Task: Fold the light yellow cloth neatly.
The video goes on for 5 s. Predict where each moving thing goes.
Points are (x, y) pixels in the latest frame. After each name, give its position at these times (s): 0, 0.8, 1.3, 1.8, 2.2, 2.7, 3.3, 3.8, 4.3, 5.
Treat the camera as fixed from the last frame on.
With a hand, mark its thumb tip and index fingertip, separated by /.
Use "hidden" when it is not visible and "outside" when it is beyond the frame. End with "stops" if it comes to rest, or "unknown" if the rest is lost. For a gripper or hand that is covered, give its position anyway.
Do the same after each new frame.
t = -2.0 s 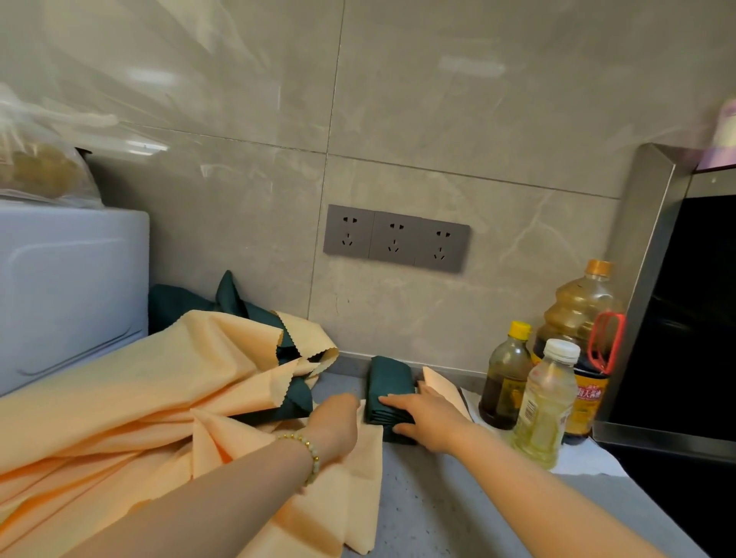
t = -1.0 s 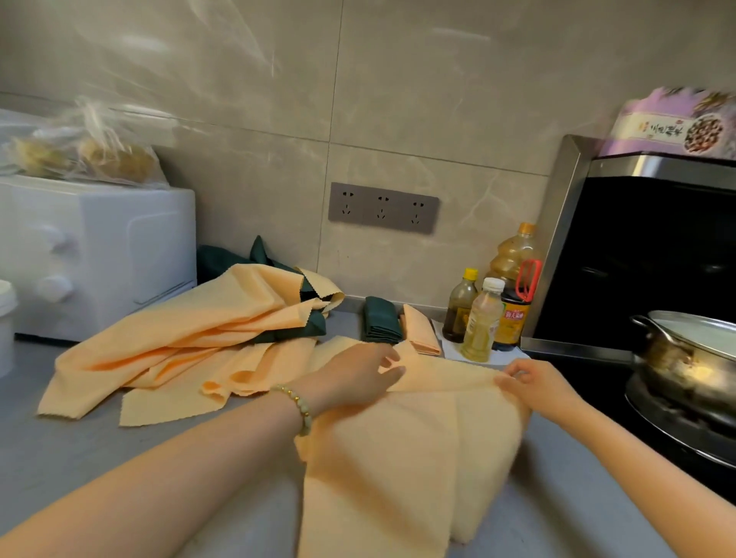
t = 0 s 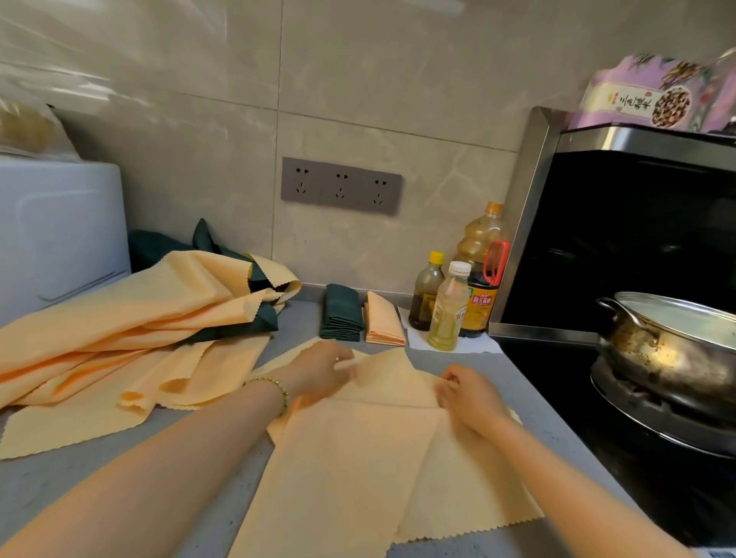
light yellow cloth: (379, 449) (420, 433) (358, 450) (333, 453) (340, 441) (343, 419) (347, 465) (336, 477) (320, 531) (356, 473)
left hand: (352, 366)/(352, 359) (336, 348)/(314, 375) (288, 336)/(292, 333) (270, 334)/(276, 299) (303, 381)/(291, 359) (310, 361)/(294, 338) (341, 389)/(335, 366) outside/(296, 494) outside (310, 465)/(303, 415)
right hand: (440, 380)/(441, 389) (422, 385)/(432, 385) (325, 335)/(314, 364) (404, 406)/(407, 378) (395, 393)/(398, 381) (414, 350)/(419, 321) (376, 418)/(377, 380) outside/(343, 545) outside (406, 464)/(415, 454)

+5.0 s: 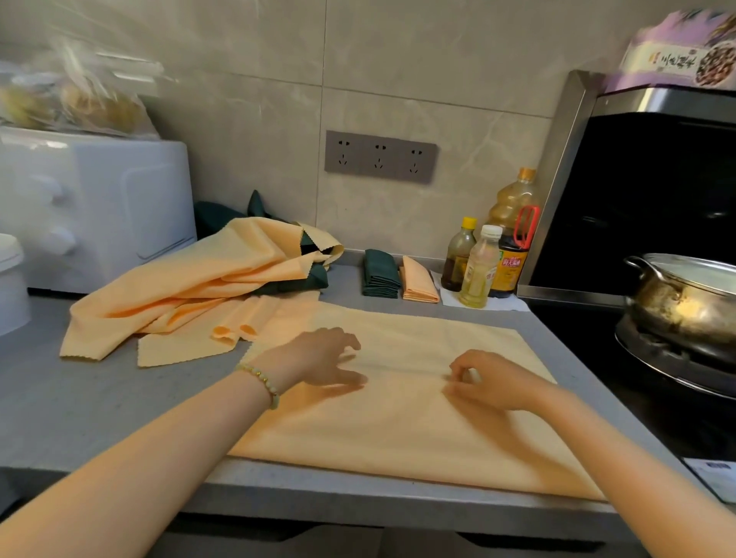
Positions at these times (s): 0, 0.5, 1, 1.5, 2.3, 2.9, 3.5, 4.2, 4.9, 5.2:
light yellow cloth: (403, 391) (399, 390) (400, 384) (404, 382) (404, 381) (410, 382) (393, 382) (414, 389) (404, 407) (403, 411)
left hand: (368, 380)/(358, 347) (384, 386)/(366, 347) (387, 381)/(367, 346) (426, 409)/(405, 365) (420, 404)/(416, 368) (419, 401)/(416, 368) (330, 382)/(330, 354) (379, 313)/(366, 302) (350, 435)/(371, 427) (370, 447)/(369, 449)
right hand: (444, 387)/(451, 381) (429, 386)/(441, 389) (428, 371)/(437, 378) (426, 370)/(433, 373) (516, 408)/(516, 382) (439, 384)/(435, 362) (416, 398)/(424, 370) (416, 395)/(424, 365) (455, 434)/(434, 390) (467, 443)/(455, 435)

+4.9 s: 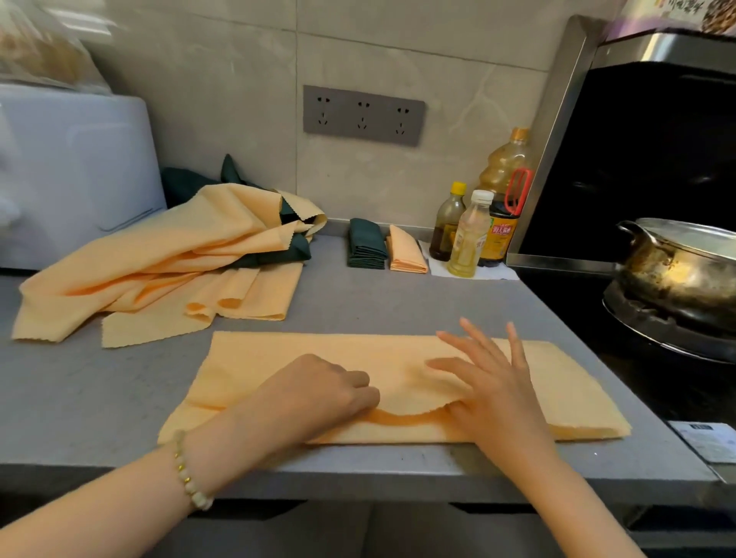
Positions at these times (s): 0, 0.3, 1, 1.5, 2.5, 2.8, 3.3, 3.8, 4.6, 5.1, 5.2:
light yellow cloth: (391, 382) (390, 387) (392, 389) (394, 382) (402, 383) (399, 381) (390, 381) (398, 381) (368, 367) (375, 406) (373, 404)
left hand: (335, 413)/(357, 404) (357, 425)/(356, 426) (379, 445)/(373, 447) (382, 359)/(376, 323) (310, 354)/(290, 320) (330, 336)/(304, 301) (362, 350)/(360, 321) (370, 355)/(361, 324) (358, 346)/(341, 319) (327, 373)/(342, 349) (327, 379)/(341, 363)
right hand: (444, 407)/(423, 364) (458, 417)/(445, 409) (446, 446)/(434, 419) (443, 424)/(421, 410) (379, 354)/(376, 329) (378, 353)/(377, 329) (380, 357)/(385, 328) (492, 355)/(502, 333) (384, 423)/(363, 391) (425, 473)/(408, 405) (411, 502)/(397, 419)

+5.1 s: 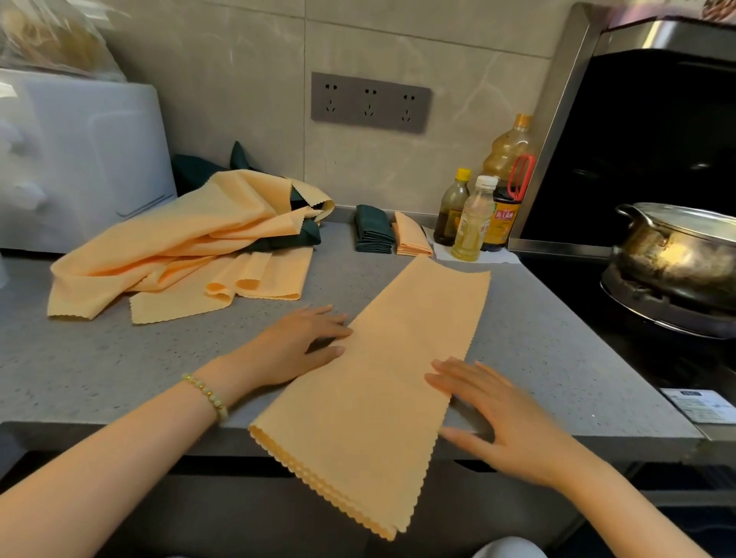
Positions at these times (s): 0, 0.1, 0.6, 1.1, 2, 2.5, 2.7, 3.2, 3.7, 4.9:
light yellow cloth: (391, 374) (390, 372) (407, 331) (418, 332) (416, 329) (415, 332) (414, 333) (415, 334) (417, 335) (402, 302)
left hand: (345, 345)/(357, 324) (347, 350)/(357, 337) (322, 360)/(348, 348) (377, 343)/(366, 371) (430, 355)/(412, 315) (426, 380)/(388, 311) (407, 390)/(381, 312) (397, 410)/(398, 340) (383, 380)/(396, 348) (365, 303)/(354, 308)
right hand: (440, 429)/(421, 372) (428, 454)/(412, 384) (437, 348)/(456, 400) (470, 344)/(475, 353) (447, 320)/(442, 292) (457, 342)/(452, 315) (460, 342)/(451, 317) (456, 404)/(438, 348) (464, 396)/(448, 366) (445, 306)/(453, 314)

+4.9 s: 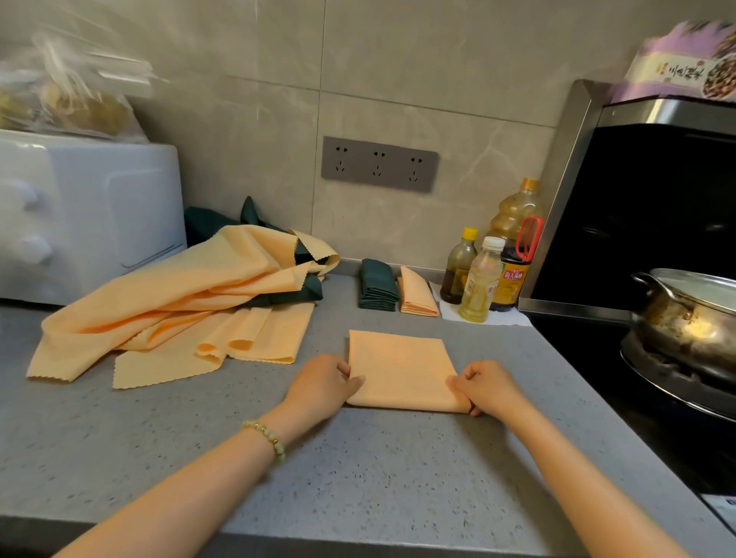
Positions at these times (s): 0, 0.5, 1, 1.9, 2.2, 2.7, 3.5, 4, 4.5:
light yellow cloth: (403, 370) (405, 374) (396, 376) (395, 421) (398, 425) (400, 417) (404, 390) (399, 392) (392, 395)
left hand: (363, 371)/(351, 376) (379, 334)/(368, 311) (392, 354)/(389, 332) (363, 412)/(350, 363) (371, 419)/(381, 403) (345, 443)/(369, 403) (371, 379)/(373, 358) (377, 364)/(375, 359) (381, 383)/(378, 353)
right hand: (450, 377)/(458, 387) (438, 333)/(436, 322) (392, 355)/(391, 337) (436, 399)/(432, 370) (436, 415)/(419, 408) (454, 458)/(435, 416) (443, 386)/(451, 406) (388, 382)/(390, 359) (399, 389)/(401, 361)

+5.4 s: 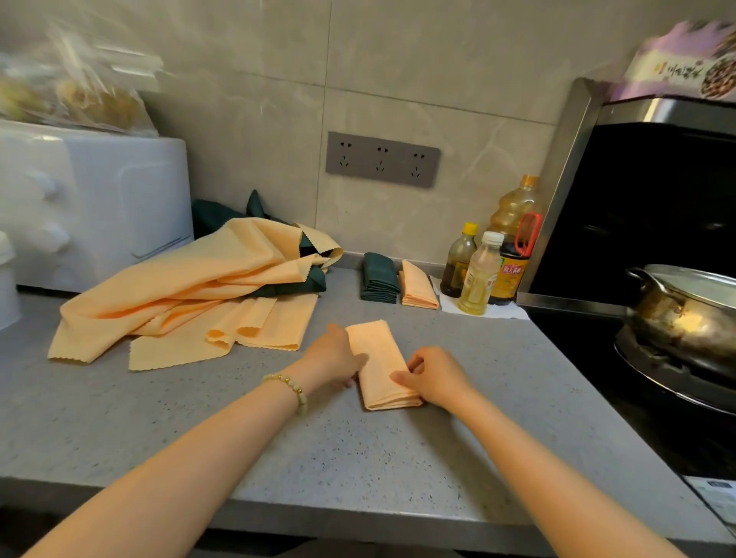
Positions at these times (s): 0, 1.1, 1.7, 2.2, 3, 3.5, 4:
light yellow cloth: (381, 364) (415, 275) (413, 272) (413, 271) (413, 271) (413, 271) hidden
light yellow cloth: (198, 267) (198, 267) (198, 267) (234, 276) (260, 259) (309, 274) (375, 292)
left hand: (364, 354)/(341, 339) (410, 305)/(400, 270) (402, 290)/(392, 254) (248, 232)/(232, 217) (248, 189)/(256, 195) (340, 181)/(336, 170) (367, 164)/(383, 183)
right hand: (390, 372)/(404, 374) (429, 284)/(424, 276) (421, 270)/(418, 262) (303, 239)/(312, 225) (278, 195)/(307, 174) (379, 141)/(368, 154) (483, 104)/(458, 117)

